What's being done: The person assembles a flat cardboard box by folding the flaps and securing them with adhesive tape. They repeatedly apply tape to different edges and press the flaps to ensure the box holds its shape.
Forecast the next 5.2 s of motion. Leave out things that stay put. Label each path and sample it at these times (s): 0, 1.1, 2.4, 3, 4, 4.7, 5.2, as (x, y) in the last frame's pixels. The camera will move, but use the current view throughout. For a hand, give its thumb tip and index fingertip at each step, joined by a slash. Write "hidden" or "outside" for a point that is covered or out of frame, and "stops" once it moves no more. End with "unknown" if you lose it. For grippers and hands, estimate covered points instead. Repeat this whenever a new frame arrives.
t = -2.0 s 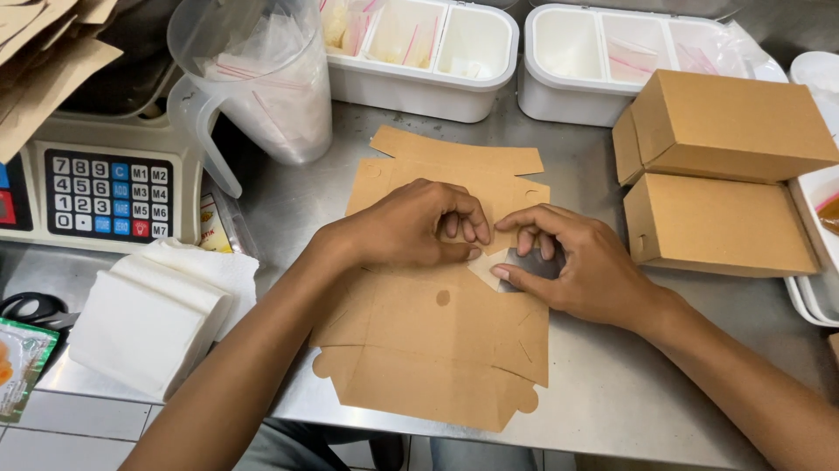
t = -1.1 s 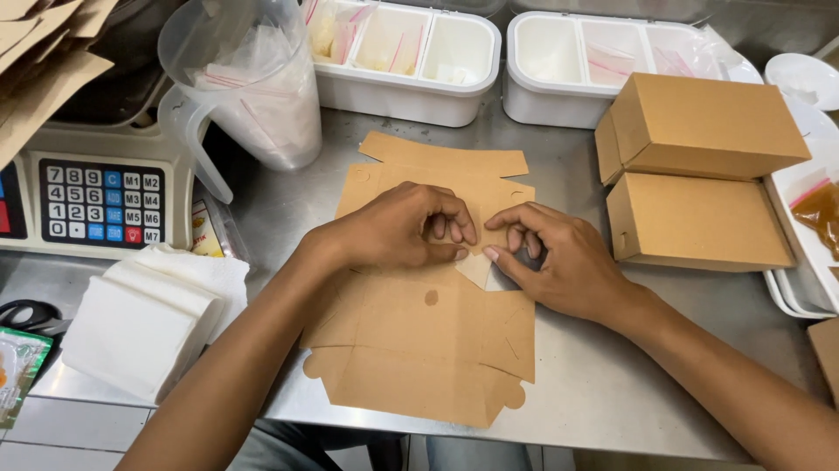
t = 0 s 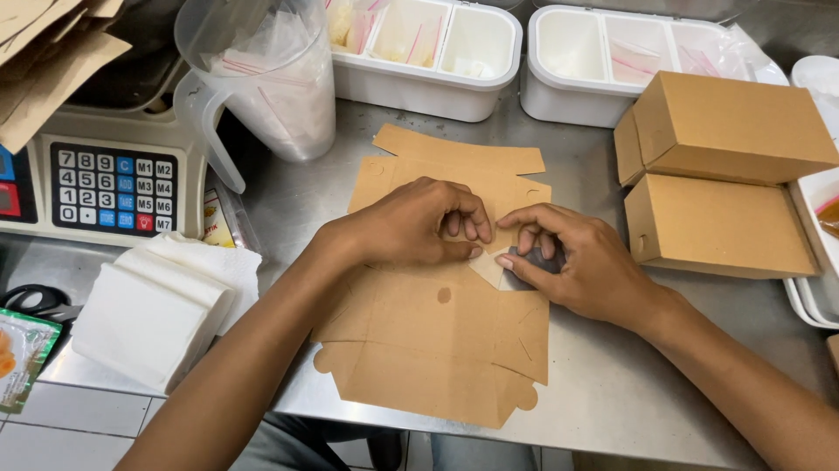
flat brown cardboard box blank: (440, 275) (442, 276) (445, 276) (496, 291) (514, 297) stops
left hand: (473, 255)/(480, 245) (472, 255)/(477, 245) (360, 284)/(359, 245) (421, 284)/(443, 261) (444, 290)/(436, 258) (442, 274)/(440, 251) (437, 261)/(441, 246)
right hand: (512, 264)/(500, 229) (501, 273)/(500, 229) (522, 248)/(513, 227) (524, 233)/(508, 223) (502, 283)/(473, 277) stops

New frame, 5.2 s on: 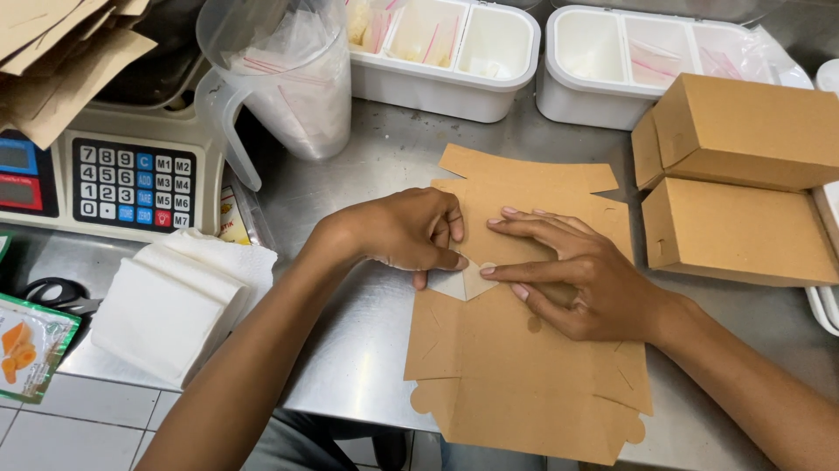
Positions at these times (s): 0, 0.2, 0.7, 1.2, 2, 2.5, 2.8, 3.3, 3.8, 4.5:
left hand: (452, 263)/(455, 248) (452, 256)/(455, 246) (455, 295)/(455, 254) (458, 283)/(456, 248) (453, 264)/(457, 249) (455, 252)/(456, 248) (452, 259)/(455, 248) (451, 261)/(454, 247) (451, 261)/(454, 249) (451, 251)/(454, 246)
right hand: (516, 285)/(489, 278) (516, 285)/(489, 278) (517, 285)/(488, 278) (515, 285)/(488, 278) (517, 284)/(487, 278) (514, 286)/(489, 277) (496, 295)/(485, 268) (473, 295)/(465, 227) (468, 280)/(462, 230) (466, 262)/(464, 226)

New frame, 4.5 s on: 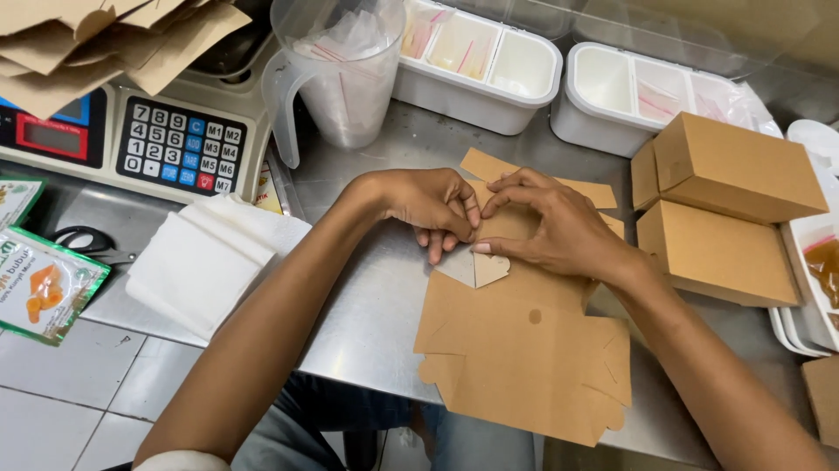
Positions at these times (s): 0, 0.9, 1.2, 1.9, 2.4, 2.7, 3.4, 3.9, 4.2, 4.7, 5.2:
flat brown cardboard box blank: (532, 293) (529, 297) (529, 296) (529, 296) (500, 283) (501, 282) (505, 276) (547, 175) (505, 221) (493, 287) (488, 289)
left hand: (470, 241)/(471, 238) (484, 234)/(481, 235) (485, 238)/(482, 236) (464, 267)/(472, 258) (450, 239)/(456, 228) (494, 252)/(497, 240) (449, 240)/(465, 235) (467, 87)/(463, 70) (424, 176)/(405, 156) (450, 233)/(442, 218) (496, 261)/(510, 258)
right hand: (484, 252)/(484, 220) (486, 239)/(489, 219) (502, 253)/(493, 224) (526, 236)/(503, 240) (567, 285)/(572, 286) (551, 305)/(563, 281) (572, 300)/(572, 286) (632, 194)/(704, 213) (578, 213)/(588, 201) (550, 274)/(546, 271) (544, 275)/(536, 260)

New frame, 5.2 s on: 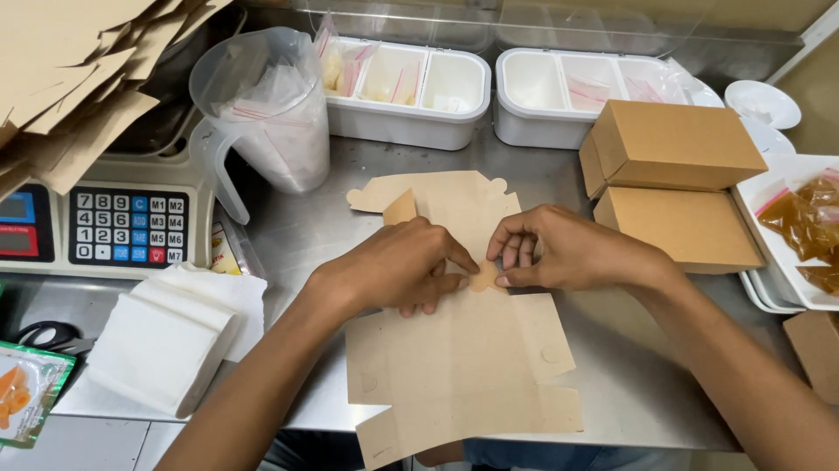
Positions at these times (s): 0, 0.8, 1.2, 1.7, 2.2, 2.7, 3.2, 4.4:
flat brown cardboard box blank: (452, 309) (454, 311) (452, 310) (452, 308) (443, 296) (455, 296) (472, 299) (471, 299)
left hand: (451, 281)/(467, 274) (449, 300)/(467, 282) (447, 314)/(463, 286) (448, 324)/(466, 288) (374, 248)/(383, 253) (368, 269)/(362, 258) (409, 283)/(421, 274) (401, 280)/(403, 251)
right hand: (506, 284)/(496, 270) (496, 262)/(498, 255) (508, 287)/(500, 259) (504, 280)/(499, 255) (499, 266)/(496, 252) (499, 245)/(512, 250) (457, 253)/(445, 252) (456, 277)/(422, 275)

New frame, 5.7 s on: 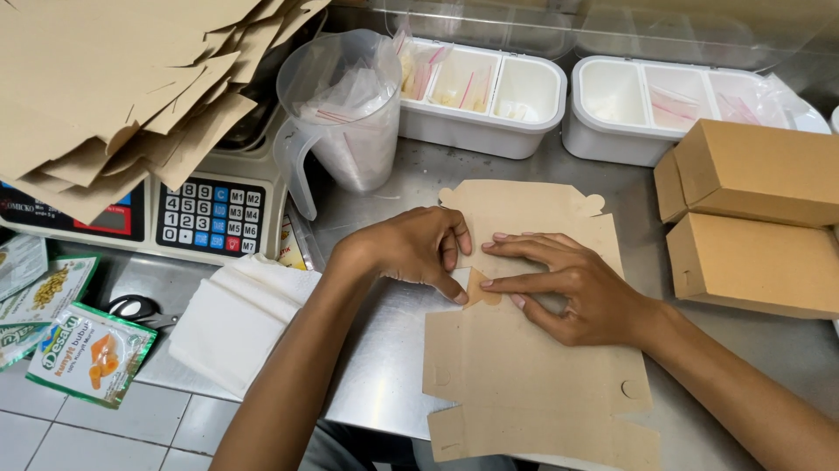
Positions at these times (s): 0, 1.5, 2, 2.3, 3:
flat brown cardboard box blank: (535, 322) (531, 321) (518, 344) (508, 348) (492, 357)
left hand: (458, 304)/(462, 259) (542, 324)/(545, 256) (519, 290)/(522, 236) (515, 297)/(523, 248) (526, 293)/(532, 249)
right hand: (515, 295)/(485, 290) (622, 223)/(607, 208) (600, 260)/(595, 217) (620, 240)/(592, 208) (561, 276)/(536, 246)

